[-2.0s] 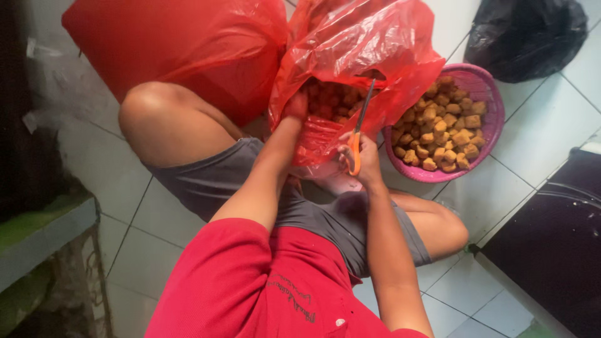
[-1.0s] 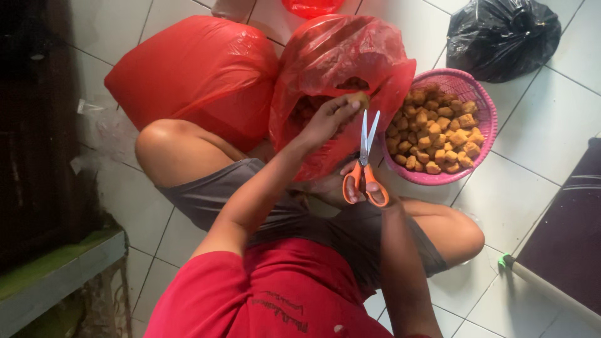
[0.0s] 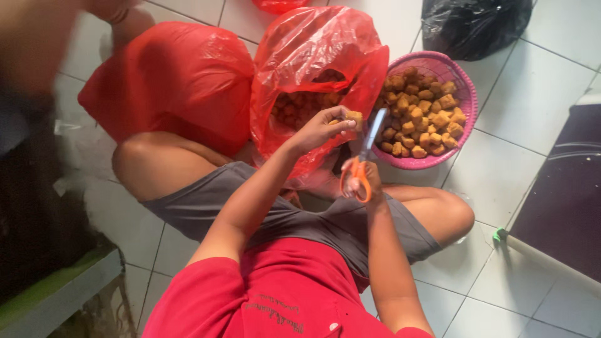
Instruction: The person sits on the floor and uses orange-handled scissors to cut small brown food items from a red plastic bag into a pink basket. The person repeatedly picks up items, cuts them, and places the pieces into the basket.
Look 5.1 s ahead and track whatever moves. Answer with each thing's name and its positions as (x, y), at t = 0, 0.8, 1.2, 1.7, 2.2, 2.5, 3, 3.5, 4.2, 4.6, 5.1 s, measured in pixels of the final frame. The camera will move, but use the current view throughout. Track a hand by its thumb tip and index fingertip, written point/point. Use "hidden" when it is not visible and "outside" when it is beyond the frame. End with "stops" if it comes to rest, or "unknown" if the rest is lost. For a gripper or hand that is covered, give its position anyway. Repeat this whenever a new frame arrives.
orange-handled scissors: (364, 155) (315, 141) (298, 149) (309, 144) (324, 145) (402, 133) (301, 137) (307, 139) (319, 141) (318, 151) (339, 142)
small brown fried cube: hidden (309, 103) (299, 105) (311, 115) (319, 119) (406, 112) hidden hidden hidden hidden hidden
small brown fried cube: hidden hidden hidden hidden hidden hidden hidden hidden (317, 96) (320, 102) (339, 114)
left hand: (352, 124)/(354, 122) (305, 105)/(309, 96) (291, 105)/(298, 104) (307, 118)/(310, 105) (320, 120)/(321, 106) (403, 121)/(402, 99) (289, 110)/(275, 99) (283, 117)/(273, 105) (309, 97)/(316, 100) (314, 102)/(323, 102) (335, 115)/(340, 115)
right hand: (362, 166)/(346, 167) (315, 159)/(303, 153) (305, 163)/(287, 164) (316, 159)/(297, 157) (314, 161)/(314, 158) (388, 141)/(385, 135) (287, 155)/(295, 150) (292, 155)/(299, 151) (326, 158)/(305, 153) (328, 174)/(301, 165) (326, 160)/(324, 157)

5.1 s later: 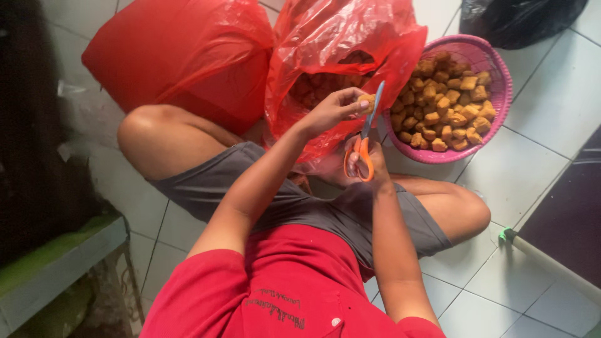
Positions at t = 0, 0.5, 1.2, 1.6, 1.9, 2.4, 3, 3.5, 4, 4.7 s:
orange-handled scissors: (364, 134) (439, 130) (354, 133) (562, 162) (502, 132) (541, 123) (373, 148) (449, 145) (404, 121) (319, 128)
small brown fried cube: (366, 103) hidden hidden hidden hidden (502, 120) hidden hidden hidden hidden
small brown fried cube: hidden hidden hidden hidden hidden (334, 106) (370, 74) (472, 108) hidden hidden
left hand: (363, 105)/(366, 104) (429, 107)/(431, 98) (302, 97)/(298, 80) (301, 99)/(302, 84) (306, 116)/(305, 110) (336, 103)/(334, 103) (364, 77)/(374, 70) (471, 115)/(467, 115) (372, 85)/(368, 83) (300, 85)/(291, 78)
right hand: (350, 154)/(347, 149) (426, 128)/(416, 127) (337, 147)/(345, 141) (526, 151)/(530, 156) (506, 131)/(515, 135) (514, 119)/(530, 119) (392, 181)/(346, 161) (438, 168)/(418, 153) (397, 126)/(382, 128) (309, 148)/(314, 133)

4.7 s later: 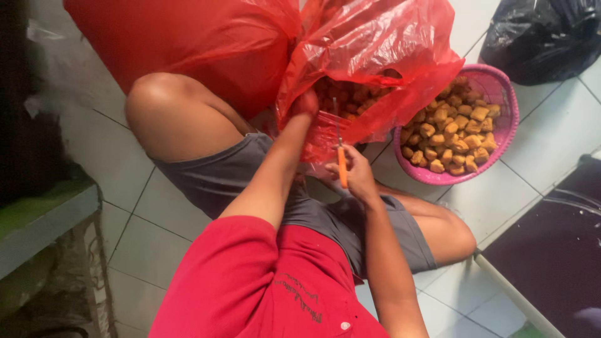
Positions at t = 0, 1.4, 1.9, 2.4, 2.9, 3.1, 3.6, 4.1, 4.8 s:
orange-handled scissors: (340, 146) (489, 176) (440, 157) (349, 134) (384, 153) (388, 172) (440, 174) (477, 175) (333, 140)
small brown fried cube: hidden hidden hidden hidden (364, 97) (389, 94) (462, 128) (503, 142) hidden
left hand: (317, 84)/(308, 73) (518, 147)/(513, 137) (431, 113)/(423, 110) (332, 96)/(327, 84) (361, 82)/(364, 105) (384, 73)/(389, 99) (471, 106)/(454, 127) (522, 122)/(498, 136) (328, 92)/(324, 87)
right hand: (327, 166)/(333, 149) (479, 191)/(465, 180) (429, 163)/(419, 151) (335, 152)/(338, 139) (389, 178)/(364, 154) (401, 204)/(368, 175) (428, 201)/(423, 177) (470, 178)/(452, 173) (320, 160)/(324, 145)

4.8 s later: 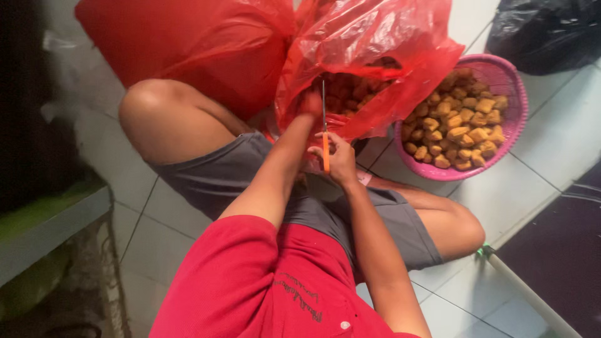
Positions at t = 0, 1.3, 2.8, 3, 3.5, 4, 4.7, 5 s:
orange-handled scissors: (325, 130) (434, 178) (347, 124) (354, 125) (373, 128) (402, 160) (493, 179) (495, 182)
small brown fried cube: hidden hidden hidden hidden hidden (411, 98) (521, 147) hidden
left hand: (324, 86)/(320, 81) (450, 133)/(450, 133) (345, 86)/(333, 84) (345, 77)/(331, 80) (362, 79)/(355, 69) (406, 84)/(418, 82) (532, 135)/(525, 145) (519, 130)/(515, 130)
right hand: (311, 149)/(316, 135) (451, 211)/(400, 177) (330, 137)/(333, 131) (335, 137)/(339, 130) (366, 145)/(355, 133) (410, 192)/(374, 163) (479, 195)/(465, 191) (476, 187)/(469, 181)

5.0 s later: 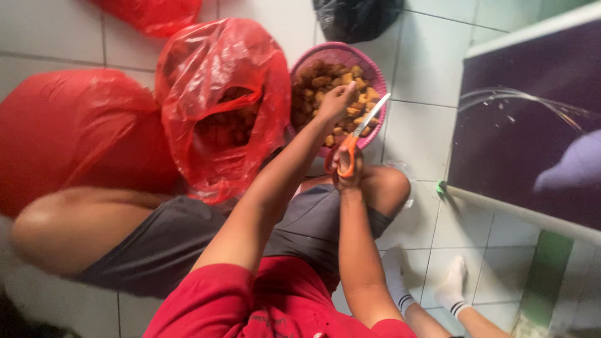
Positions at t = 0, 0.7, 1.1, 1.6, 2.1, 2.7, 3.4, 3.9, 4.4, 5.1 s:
orange-handled scissors: (356, 134) (226, 160) (228, 152) (254, 162) (257, 167) (313, 136) (303, 141) (243, 157) (244, 135) (269, 160)
small brown fried cube: hidden hidden hidden (236, 110) (242, 105) (317, 100) hidden hidden hidden hidden
left hand: (353, 83)/(356, 85) (203, 104)/(196, 104) (231, 126)/(225, 121) (231, 114)/(241, 109) (230, 109)/(239, 107) (316, 104)/(319, 103) (305, 88)/(304, 76) (253, 116)/(239, 104) (237, 112)/(234, 112) (246, 84)/(256, 74)
right hand: (344, 148)/(341, 146) (217, 179)/(220, 173) (219, 168)/(221, 163) (254, 183)/(246, 173) (274, 190)/(246, 182) (319, 163)/(300, 152) (294, 155)/(288, 152) (232, 170)/(235, 168) (233, 151)/(233, 145) (295, 187)/(252, 174)

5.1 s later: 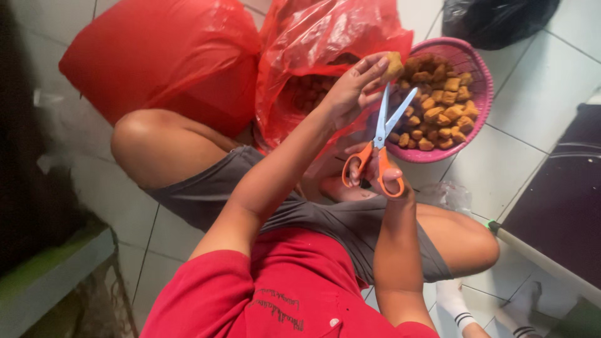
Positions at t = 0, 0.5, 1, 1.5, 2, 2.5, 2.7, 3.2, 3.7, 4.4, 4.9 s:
orange-handled scissors: (379, 142) (464, 131) (434, 125) (332, 117) (346, 119) (368, 140) (375, 145) (393, 145) (428, 144) (423, 131) (401, 123)
small brown fried cube: (392, 65) (495, 99) hidden hidden hidden hidden hidden hidden hidden hidden hidden
small brown fried cube: hidden hidden hidden hidden hidden (372, 71) (386, 81) (412, 108) (459, 112) hidden hidden
left hand: (383, 62)/(392, 56) (498, 100)/(497, 89) (452, 85)/(448, 69) (329, 78)/(318, 73) (332, 85)/(328, 88) (363, 71)/(371, 70) (381, 81)/(388, 81) (410, 109)/(410, 114) (456, 111)/(451, 114) (322, 88)/(322, 93) (317, 76)/(308, 76)
right hand: (402, 176)/(350, 149) (470, 160)/(438, 135) (418, 131)/(410, 134) (315, 131)/(318, 127) (331, 127)/(330, 126) (381, 166)/(343, 148) (389, 172)/(349, 155) (388, 168)/(370, 149) (412, 158)/(406, 158) (416, 141)/(401, 129) (388, 128)/(376, 125)

